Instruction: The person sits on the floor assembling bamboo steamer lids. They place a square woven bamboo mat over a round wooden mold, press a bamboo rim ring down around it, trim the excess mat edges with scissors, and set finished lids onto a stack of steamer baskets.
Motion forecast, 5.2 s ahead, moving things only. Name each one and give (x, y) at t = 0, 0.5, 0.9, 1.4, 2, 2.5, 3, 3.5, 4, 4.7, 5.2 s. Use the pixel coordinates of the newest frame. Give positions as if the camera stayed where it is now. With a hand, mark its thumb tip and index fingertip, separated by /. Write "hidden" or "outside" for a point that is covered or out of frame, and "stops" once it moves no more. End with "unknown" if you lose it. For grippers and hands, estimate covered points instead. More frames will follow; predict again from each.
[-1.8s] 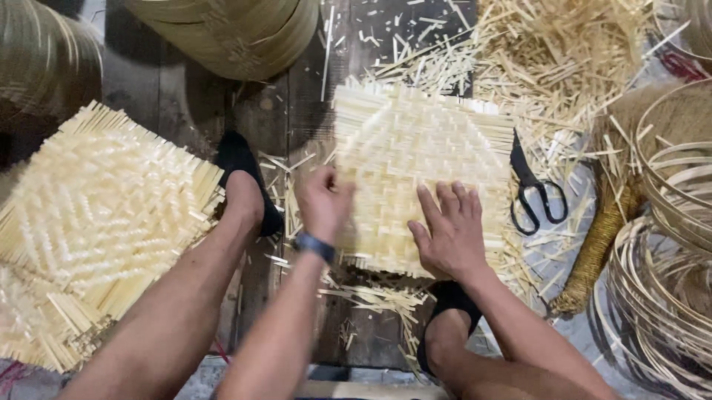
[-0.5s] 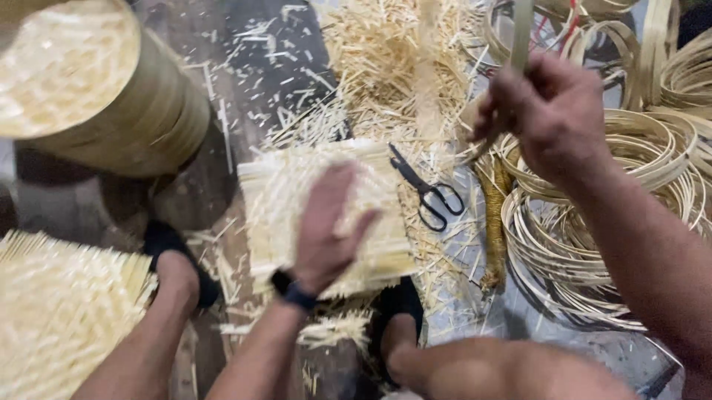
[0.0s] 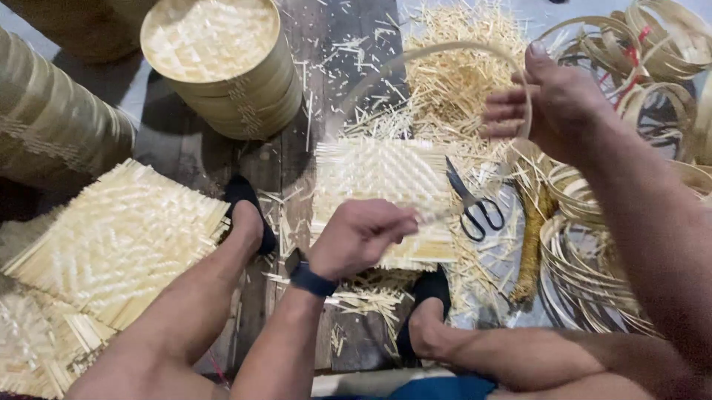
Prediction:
square woven bamboo mat: (384, 200) (384, 200) (384, 200) (384, 200) (384, 200) (384, 200) (384, 200) (384, 200) (361, 182) (366, 184) (365, 203)
bamboo rim ring: (428, 133) (388, 150) (374, 171) (385, 221) (356, 193) (355, 193) (357, 199) (357, 200) (362, 187) (364, 190) (365, 206)
left hand: (402, 217)/(412, 203) (276, 162)/(301, 167) (272, 164)/(285, 176) (298, 164)/(299, 177) (297, 198)/(292, 184) (297, 202)/(294, 190) (299, 211)/(295, 203) (299, 211)/(295, 205) (357, 153)/(352, 138) (358, 137)/(354, 152) (353, 145)/(341, 158)
right hand: (537, 48)/(506, 81) (497, 120)/(484, 107) (473, 147)/(460, 129) (453, 174)/(439, 163) (412, 192)/(417, 185) (410, 193)/(415, 188) (413, 197)/(419, 194) (414, 201)/(418, 199) (333, 255)/(340, 215) (371, 144)/(373, 150) (396, 162)/(397, 182)

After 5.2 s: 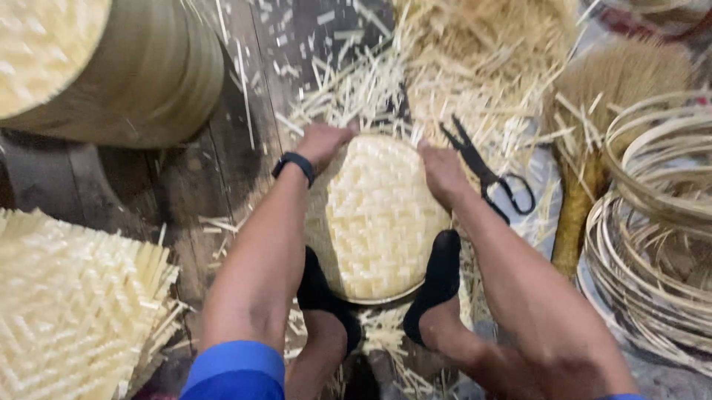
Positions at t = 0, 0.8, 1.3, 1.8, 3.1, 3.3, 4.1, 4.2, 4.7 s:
square woven bamboo mat: (378, 217) (371, 227) (372, 196) (364, 221) (351, 229) (341, 228) (354, 234) stops
bamboo rim ring: (378, 218) (371, 229) (372, 199) (364, 222) (351, 231) (341, 231) (354, 236) stops
round wooden mold: hidden hidden (372, 213) (364, 224) (351, 231) (340, 231) (353, 236) stops
large black scissors: (487, 174) (487, 174) (487, 174) (487, 174) (478, 210) (453, 213) (447, 187) (450, 191) (443, 193)
left hand: (356, 122)/(341, 143) (298, 170)/(300, 180) (246, 196)/(256, 211) (266, 207)/(285, 222) (402, 237)/(344, 190) (399, 246)/(346, 201) (379, 275)/(393, 219) (379, 277)/(397, 222) (412, 253)/(355, 213)
right hand: (422, 141)/(424, 166) outside (624, 264)/(582, 271) (456, 191)/(433, 203) (473, 233)/(494, 231) (459, 237)/(478, 218) (467, 192)/(480, 196) (462, 199)/(482, 194) (458, 214)/(481, 199)

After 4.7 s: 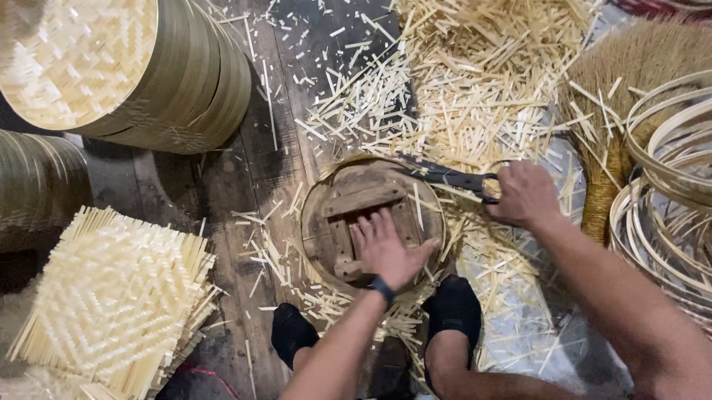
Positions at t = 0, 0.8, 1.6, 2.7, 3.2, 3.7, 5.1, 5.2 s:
large black scissors: (467, 181) (465, 172) (439, 171) (436, 171) (451, 182) (467, 211) (471, 178) (457, 177)
left hand: (432, 240)/(377, 203) (408, 272)/(395, 216) (383, 284)/(403, 237) (408, 264)/(405, 203) (396, 274)/(415, 220) (401, 262)/(407, 209) (432, 245)/(384, 205) (430, 248)/(384, 206)
right hand: (485, 202)/(510, 186) (489, 181)/(504, 182) (465, 190)/(487, 181) (463, 190)/(479, 174) (462, 198)/(489, 183) (473, 236)/(502, 218) (493, 188)/(516, 185) (476, 190)/(503, 185)

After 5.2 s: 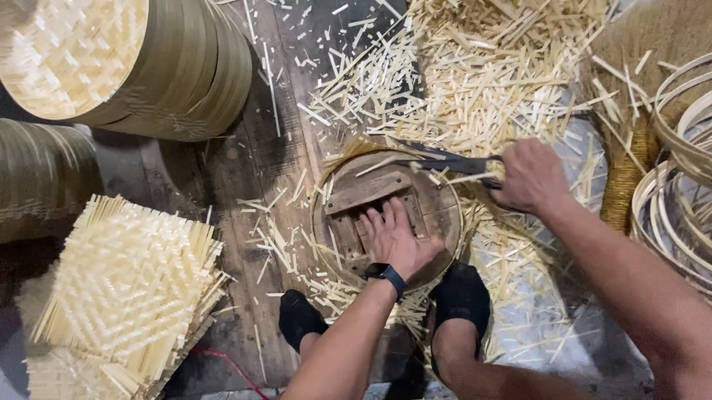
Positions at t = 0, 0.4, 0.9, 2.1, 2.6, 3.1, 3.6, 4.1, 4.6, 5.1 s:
bamboo rim ring: (385, 220) (384, 223) (382, 223) (382, 231) (378, 230) (377, 232) (388, 232) stops
large black scissors: (467, 166) (483, 170) (477, 166) (440, 165) (465, 168) (486, 142) (549, 177) (525, 145) (487, 184) (481, 215)
left hand: (436, 241)/(389, 197) (423, 261)/(397, 203) (403, 268)/(404, 215) (374, 275)/(409, 245) (372, 271)/(398, 257) (369, 271)/(393, 261) (365, 273)/(395, 264) (380, 260)/(391, 249) (477, 214)/(478, 207) (463, 237)/(463, 246)
right hand: (487, 179)/(516, 173) (508, 189)/(530, 170) (501, 183)/(523, 168) (461, 180)/(495, 168) (487, 177)/(513, 173) (507, 170)/(535, 161) (572, 181)/(581, 179) (524, 180)/(551, 164) (489, 237)/(526, 179) (492, 210)/(488, 188)

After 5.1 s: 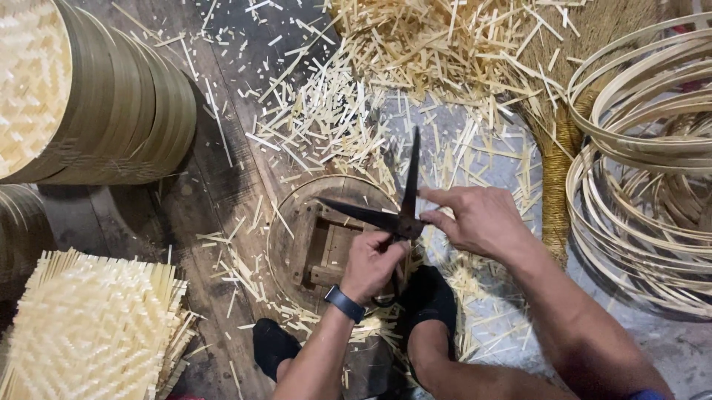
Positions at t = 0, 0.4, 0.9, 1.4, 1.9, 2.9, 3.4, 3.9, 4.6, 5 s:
square woven bamboo mat: hidden hidden hidden hidden hidden hidden hidden hidden (201, 393) (249, 318)
bamboo rim ring: (339, 247) (339, 247) (339, 247) (331, 250) (332, 248) (331, 256) (325, 246) (338, 242) outside (222, 356)
round wooden mold: (339, 247) (339, 247) (339, 247) (334, 252) (333, 250) (331, 257) (321, 247) (332, 245) (384, 246) (391, 267)
large black scissors: (403, 224) (384, 234) (446, 203) (441, 219) stops
left hand: (403, 244)/(405, 253) (393, 247)/(400, 246) (358, 188)/(353, 191) (358, 184)/(348, 184) (342, 169)/(330, 181) (277, 272)/(279, 273) (334, 288)/(322, 293) (345, 277)/(325, 276) (290, 361)/(276, 293) (282, 288)/(272, 251)
right hand: (422, 216)/(418, 195) (484, 190)/(479, 183) (461, 232)/(473, 211) (398, 224)/(402, 221) (400, 227)/(406, 226) (404, 240)/(407, 235) unknown

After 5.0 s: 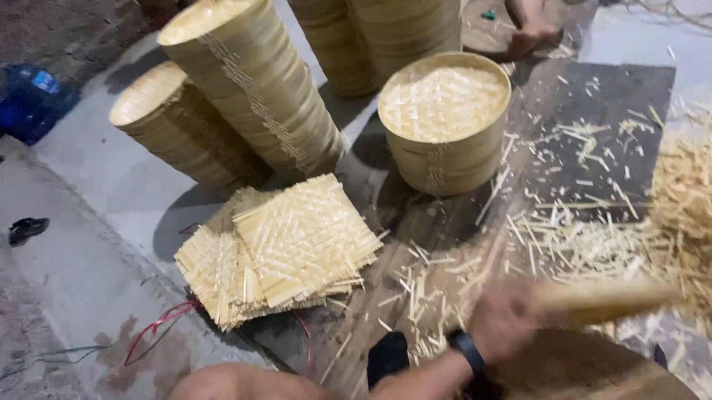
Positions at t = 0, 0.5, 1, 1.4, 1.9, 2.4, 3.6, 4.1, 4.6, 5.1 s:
square woven bamboo mat: (595, 300) (497, 278) (537, 285) (556, 294) (434, 72) (429, 78) (448, 99) stops
bamboo rim ring: (595, 302) (498, 275) (538, 283) (557, 291) (434, 70) (430, 77) (448, 100) stops
round wooden mold: (584, 369) (564, 330) (534, 322) (534, 322) (534, 322) (534, 322) (534, 322) (534, 322) (534, 322) hidden
square woven bamboo mat: (306, 241) (306, 241) (306, 241) (306, 241) (306, 241) (306, 241) (306, 241) (305, 214) (312, 211) (535, 303)
left hand: (543, 307)/(542, 284) (431, 214)/(430, 224) (556, 359)/(556, 315) (476, 335)/(503, 330) (412, 124)/(435, 118) (415, 129)/(433, 118) (348, 245)/(339, 214) (385, 168)/(404, 163) (388, 172)/(396, 168) (467, 350)/(492, 353)
right hand: (565, 302)/(542, 285) (595, 386)/(578, 365) (532, 390)/(537, 396) outside outside outside outside outside outside outside/(617, 374)

